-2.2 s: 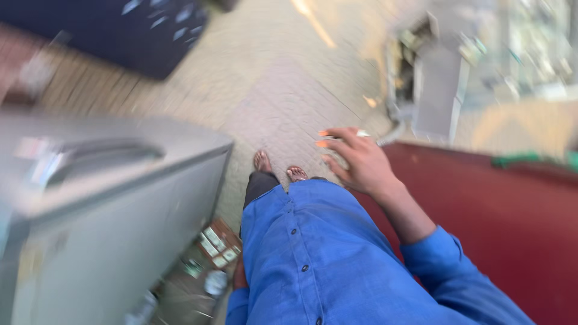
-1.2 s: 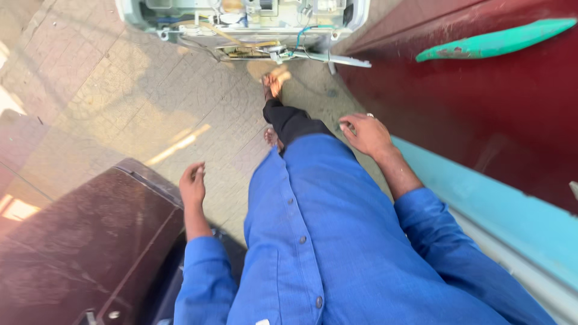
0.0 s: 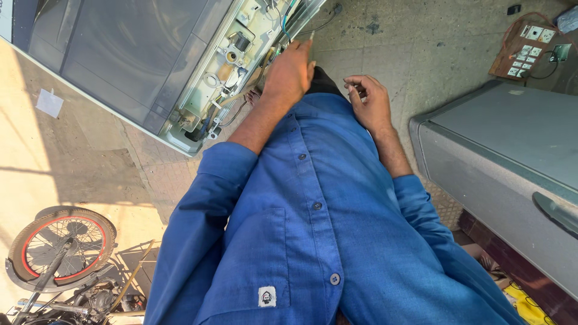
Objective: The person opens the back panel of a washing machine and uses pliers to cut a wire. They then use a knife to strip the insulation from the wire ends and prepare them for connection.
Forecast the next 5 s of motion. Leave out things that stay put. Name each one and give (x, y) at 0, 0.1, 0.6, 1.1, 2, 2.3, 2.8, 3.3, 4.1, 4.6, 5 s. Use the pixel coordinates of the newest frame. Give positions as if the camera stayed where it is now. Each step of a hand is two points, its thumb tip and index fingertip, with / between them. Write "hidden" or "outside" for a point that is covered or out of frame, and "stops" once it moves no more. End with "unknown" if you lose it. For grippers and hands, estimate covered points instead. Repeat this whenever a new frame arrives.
thin black wire: (282, 27) (287, 31) (275, 34) (271, 39) (310, 52) (317, 55) (316, 60) (292, 25) stops
left hand: (312, 63)/(309, 37) (295, 53)/(295, 40) (277, 48)/(277, 46) (272, 44)/(272, 42) (308, 56)/(306, 55) (311, 58)/(311, 55) (312, 62)/(311, 60) (287, 76)/(293, 43) outside outside outside
right hand: (349, 86)/(347, 78) (344, 68)/(343, 53) (309, 37)/(307, 15) (315, 37)/(312, 26) (319, 57)/(318, 53) (322, 58)/(327, 57) (327, 68)/(330, 58) unknown

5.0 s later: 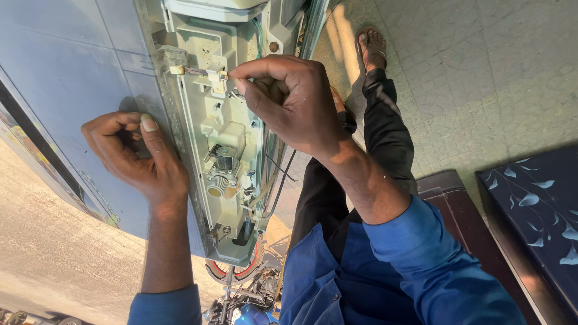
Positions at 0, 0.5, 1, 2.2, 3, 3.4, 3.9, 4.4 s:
red-handled pliers: hidden hidden hidden hidden (308, 93) (299, 89) (289, 97) (290, 102)
left hand: (142, 116)/(139, 124) (143, 116)/(136, 128) (145, 121)/(137, 128) (147, 123)/(132, 130) (140, 123)/(139, 138) stops
right hand: (242, 87)/(238, 76) (381, 77)/(371, 68) outside unknown

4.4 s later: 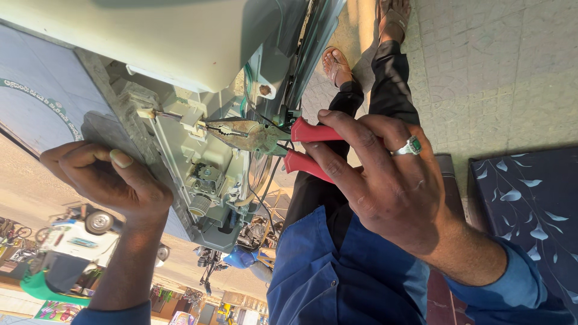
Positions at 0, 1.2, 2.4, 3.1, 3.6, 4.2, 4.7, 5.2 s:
red-handled pliers: (278, 138) (282, 137) (347, 161) (414, 166) (485, 295) hidden hidden hidden
thin black wire: (250, 176) (250, 176) (250, 176) (250, 176) (250, 176) (250, 176) (254, 179) (257, 201)
left hand: (113, 151)/(109, 157) (114, 153)/(110, 160) (119, 154)/(110, 160) (115, 155)/(108, 153) (110, 159)/(110, 170) (226, 269)/(208, 274) (257, 243)/(242, 234) (250, 253)/(237, 249)
right hand: (318, 167)/(310, 143) (336, 167)/(319, 144) (381, 168)/(369, 161) (422, 189)/(422, 172) (467, 316)/(473, 303) unknown

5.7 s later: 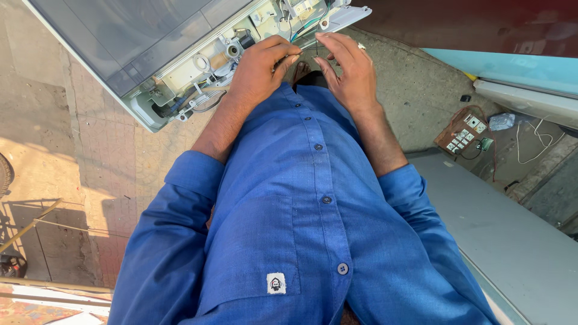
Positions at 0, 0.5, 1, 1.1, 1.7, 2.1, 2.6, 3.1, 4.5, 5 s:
thin black wire: (303, 48) (310, 43) (317, 42) (318, 42) (318, 39) (320, 37) (322, 36) (320, 37) (305, 31) (303, 32)
left hand: (296, 60)/(298, 51) (305, 53)/(304, 44) (315, 46)/(314, 37) (316, 47)/(319, 36) (317, 44)/(316, 35) (307, 19)/(304, 15) (303, 11)/(296, 6) (302, 13)/(294, 9) unknown
right hand: (317, 62)/(320, 39) (316, 51)/(316, 41) (332, 40)/(329, 51) (331, 39)/(332, 49) (330, 36)/(335, 35) (350, 21)/(347, 28) (352, 31)/(349, 32) (352, 33)/(350, 33) (321, 29)/(323, 27) (318, 27)/(320, 29)

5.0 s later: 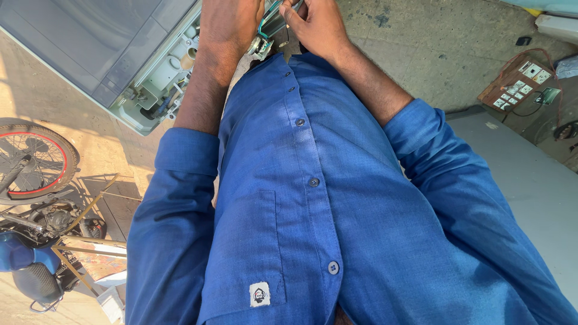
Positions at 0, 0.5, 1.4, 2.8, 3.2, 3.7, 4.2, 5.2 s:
thin black wire: (275, 11) (273, 11) (274, 21) (269, 30) (279, 25) (289, 17) stops
right hand: (282, 8)/(287, 9) (280, 11)/(286, 8) (290, 7)/(294, 28) (280, 25)/(281, 21) (307, 2)/(309, 19) (318, 4)/(320, 13) (316, 3)/(324, 16) (318, 5)/(325, 19)

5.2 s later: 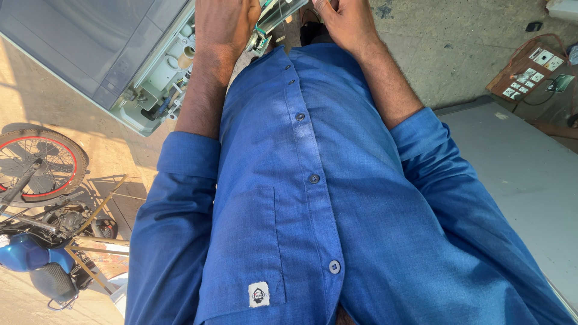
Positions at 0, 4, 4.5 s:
thin black wire: (287, 9) (277, 11) (275, 12)
left hand: outside/(245, 6) outside/(261, 13) outside/(260, 10)

